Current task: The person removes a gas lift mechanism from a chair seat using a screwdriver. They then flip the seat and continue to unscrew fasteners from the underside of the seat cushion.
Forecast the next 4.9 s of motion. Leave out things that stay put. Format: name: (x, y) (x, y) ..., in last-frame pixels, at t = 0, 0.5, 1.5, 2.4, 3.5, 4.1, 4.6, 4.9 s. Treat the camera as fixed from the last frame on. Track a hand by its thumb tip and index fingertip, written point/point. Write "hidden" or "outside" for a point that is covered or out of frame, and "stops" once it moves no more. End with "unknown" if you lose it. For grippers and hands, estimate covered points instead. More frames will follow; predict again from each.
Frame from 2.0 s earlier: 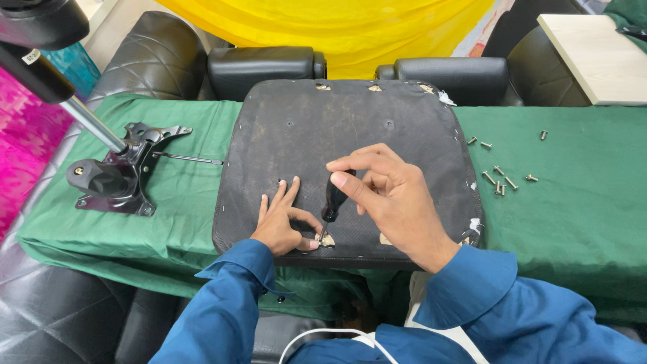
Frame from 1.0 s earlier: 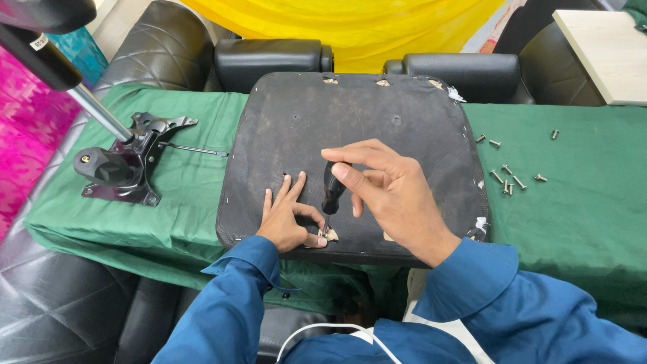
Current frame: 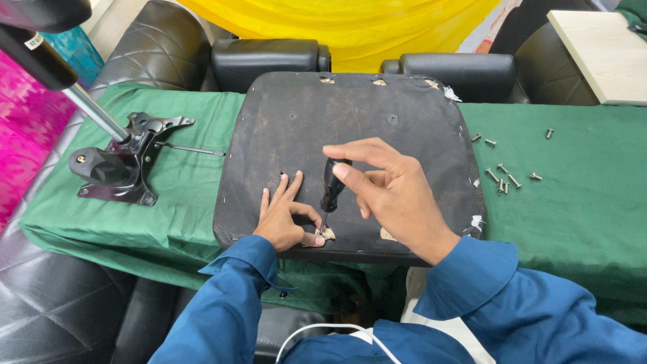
right hand: (341, 175)/(331, 153) (338, 176)/(330, 153) (343, 170)/(332, 153) (342, 174)/(331, 156) (344, 174)/(337, 158) (347, 170)/(338, 154) (347, 168)/(341, 153) (357, 165)/(337, 151)

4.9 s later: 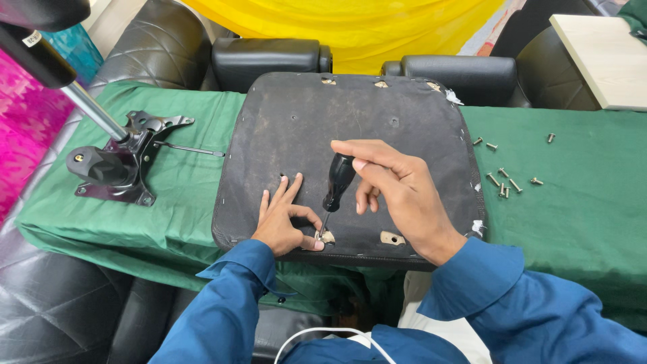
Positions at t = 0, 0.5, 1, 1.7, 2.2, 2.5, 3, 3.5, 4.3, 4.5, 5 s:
black-handled screwdriver: (335, 192) (338, 190) (340, 191) (340, 193) (339, 193) (340, 190) (342, 191) (343, 192) (345, 196) (345, 194) (351, 195)
right hand: (358, 168)/(337, 153) (354, 171)/(344, 145) (358, 165)/(345, 148) (354, 165)/(343, 149) (359, 167)/(344, 147) (354, 166)/(343, 147) (359, 167)/(348, 147) (361, 168)/(349, 146) (352, 178)/(347, 154) (360, 178)/(351, 144) (367, 174)/(361, 139)

